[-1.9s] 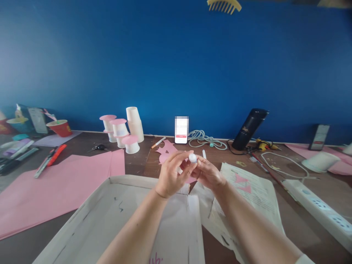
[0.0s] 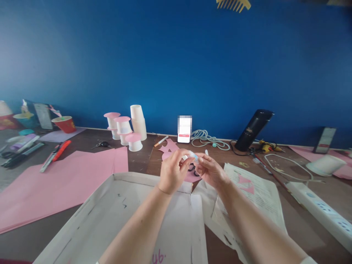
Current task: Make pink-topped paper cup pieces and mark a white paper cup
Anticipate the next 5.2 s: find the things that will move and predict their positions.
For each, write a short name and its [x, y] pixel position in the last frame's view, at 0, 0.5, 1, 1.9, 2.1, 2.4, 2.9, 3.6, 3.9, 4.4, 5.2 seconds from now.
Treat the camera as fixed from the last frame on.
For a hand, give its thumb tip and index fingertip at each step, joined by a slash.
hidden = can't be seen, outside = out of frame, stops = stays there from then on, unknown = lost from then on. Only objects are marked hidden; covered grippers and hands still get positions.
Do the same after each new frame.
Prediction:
white and blue glue stick: [193, 155] [193, 155] [158, 158] [107, 162] stops
short white paper cup: [182, 161] [182, 161] [182, 161] [184, 164] [185, 163] [187, 162] [188, 163] [189, 162] [184, 163] stops
left hand: [192, 159]/[190, 155] [192, 158]/[185, 149] unknown
right hand: [199, 158]/[195, 155] [198, 158]/[195, 155] [205, 150]/[200, 151] [198, 156]/[195, 150] [192, 159]/[189, 153] [192, 162]/[187, 154] [194, 162]/[189, 155] [197, 162]/[192, 154] [202, 155]/[200, 150] [217, 142]/[219, 142] [211, 144]/[213, 144]

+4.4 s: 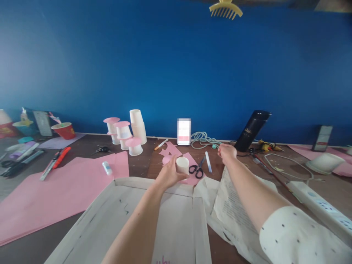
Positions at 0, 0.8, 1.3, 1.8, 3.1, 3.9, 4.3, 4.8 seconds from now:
short white paper cup: [183, 167] [182, 166] [182, 169] [186, 176] [186, 176] hidden hidden hidden
small teal and white tape roll: [214, 146] [214, 146] [201, 151] [195, 160] [195, 165] [196, 167] stops
left hand: [188, 176]/[179, 156] [189, 176]/[179, 155] [191, 168]/[175, 147] [193, 164]/[194, 157] [193, 166]/[197, 160] [192, 167]/[198, 162] stops
right hand: [217, 144]/[218, 144] [211, 146]/[213, 145] [201, 152]/[200, 148] [196, 163]/[192, 156] [197, 166]/[192, 161] [196, 166]/[193, 164] stops

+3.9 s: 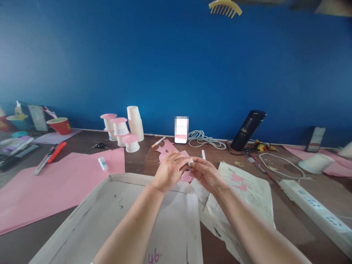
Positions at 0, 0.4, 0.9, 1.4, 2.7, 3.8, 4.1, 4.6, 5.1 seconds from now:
left hand: [188, 164]/[193, 159] [188, 164]/[193, 159] [188, 165]/[192, 160] [187, 164]/[190, 160] [187, 164]/[190, 162] [186, 162]/[185, 162] [187, 163]/[190, 161] [186, 164]/[187, 163] [187, 165]/[187, 164]

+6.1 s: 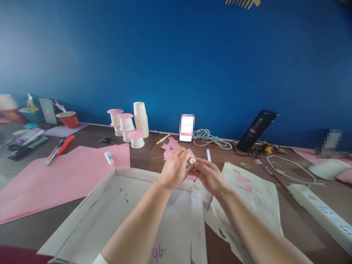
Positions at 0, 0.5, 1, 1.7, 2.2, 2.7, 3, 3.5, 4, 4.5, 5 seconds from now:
right hand: [195, 162]/[189, 160] [194, 162]/[189, 163] [194, 161]/[190, 165] [193, 162]/[190, 167] [193, 161]/[190, 166] [194, 161]/[190, 166] [194, 161]/[190, 167] [193, 161]/[188, 166] [195, 163]/[188, 160] [194, 162]/[191, 165] [195, 163]/[190, 162]

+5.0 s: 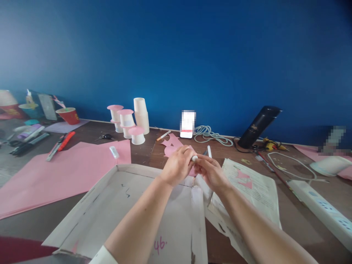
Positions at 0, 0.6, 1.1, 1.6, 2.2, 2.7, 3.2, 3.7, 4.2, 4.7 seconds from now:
left hand: [194, 158]/[195, 158] [193, 159]/[195, 159] [193, 160]/[196, 160] [192, 159]/[195, 157] [192, 158]/[196, 156] [194, 161]/[197, 159] [196, 164]/[196, 164] [193, 160]/[197, 159] [193, 159]/[197, 155] [194, 158]/[198, 151]

